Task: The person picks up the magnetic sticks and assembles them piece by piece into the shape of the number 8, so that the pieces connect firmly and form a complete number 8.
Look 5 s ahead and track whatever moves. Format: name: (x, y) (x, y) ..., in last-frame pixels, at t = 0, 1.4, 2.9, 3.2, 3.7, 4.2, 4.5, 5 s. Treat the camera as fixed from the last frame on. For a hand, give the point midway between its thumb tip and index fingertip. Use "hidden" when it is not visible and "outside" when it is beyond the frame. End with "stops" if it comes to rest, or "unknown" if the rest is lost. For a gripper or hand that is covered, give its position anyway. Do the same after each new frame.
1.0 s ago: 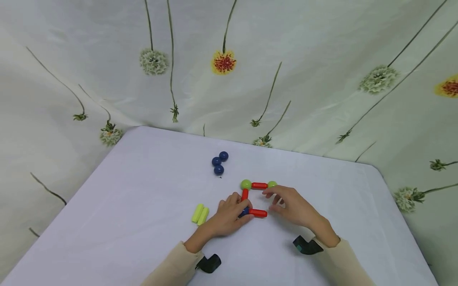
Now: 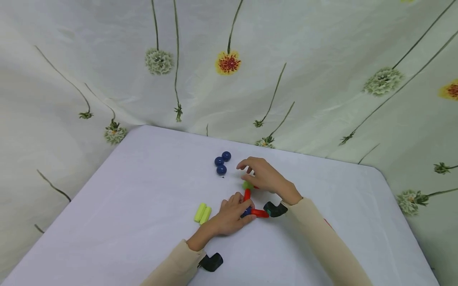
blue magnetic ball: (226, 156) (225, 156) (264, 187) (276, 206) (276, 214) stops
right hand: (231, 173) (216, 156) (251, 188) (262, 206) (262, 215) (260, 216) (260, 216) (286, 211)

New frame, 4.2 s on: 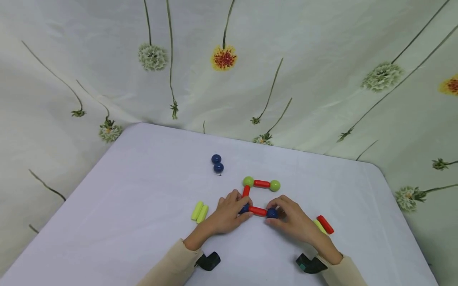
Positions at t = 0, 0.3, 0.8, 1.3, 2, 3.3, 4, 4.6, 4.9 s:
yellow-green magnetic stick: (320, 226) (320, 226) (320, 226) (320, 226) (315, 228) (280, 198) (275, 199) stops
right hand: (257, 215) (257, 214) (283, 209) (303, 221) (299, 225) (268, 192) stops

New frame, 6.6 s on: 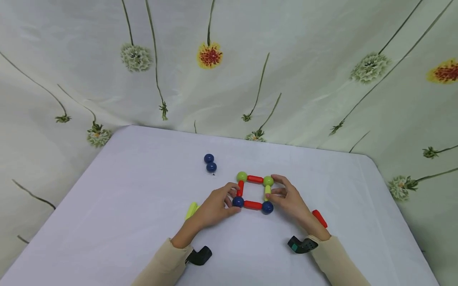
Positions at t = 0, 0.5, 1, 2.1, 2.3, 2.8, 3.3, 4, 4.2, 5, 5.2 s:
yellow-green magnetic stick: (190, 211) (190, 211) (190, 211) (190, 211) (190, 211) (190, 211) (189, 214) (193, 204) (197, 207) (221, 214) (224, 216)
left hand: (231, 199) (230, 197) (221, 190) (199, 171) (193, 187) (181, 212) (183, 214) (186, 206) (192, 210) (216, 217) (220, 218)
right hand: (259, 185) (255, 192) stops

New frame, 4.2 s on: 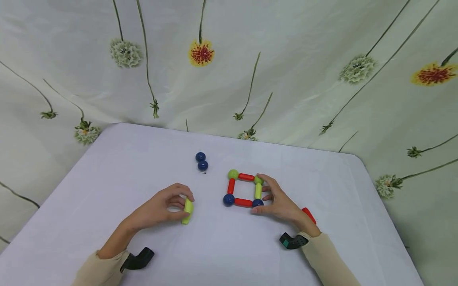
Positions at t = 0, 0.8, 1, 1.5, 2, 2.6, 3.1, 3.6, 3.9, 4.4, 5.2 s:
yellow-green magnetic stick: (188, 206) (212, 213) (215, 214) (223, 217) stops
left hand: (182, 208) (207, 215) (210, 216) (218, 219) (220, 218) (221, 218) (207, 196) (190, 161) (188, 154) stops

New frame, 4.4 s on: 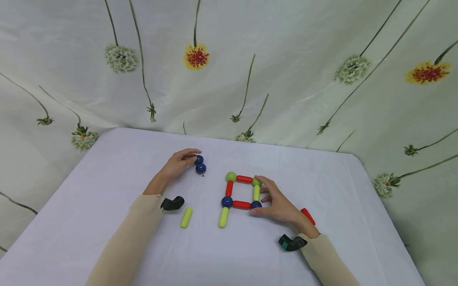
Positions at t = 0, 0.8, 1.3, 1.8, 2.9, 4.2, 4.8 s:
blue magnetic ball: (198, 160) (199, 158) (204, 163) (217, 196) stops
blue magnetic ball: (200, 168) (200, 168) (204, 174) (210, 199) (207, 204) (209, 227) (217, 236)
left hand: (189, 155) (189, 155) (182, 155) (204, 201) (204, 208) (206, 230) (214, 238)

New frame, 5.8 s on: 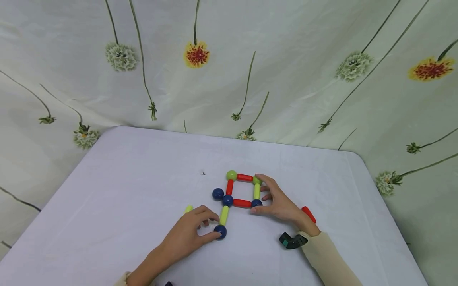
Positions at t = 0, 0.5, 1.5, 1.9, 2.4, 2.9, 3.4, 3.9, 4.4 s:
yellow-green magnetic stick: (188, 211) (187, 214) (188, 213) (194, 212) (209, 215) (227, 222) (235, 229) (238, 231) (238, 233)
left hand: (210, 228) (184, 215) (179, 214) (184, 214) (199, 217) (215, 224) (223, 230) (225, 232) (225, 234)

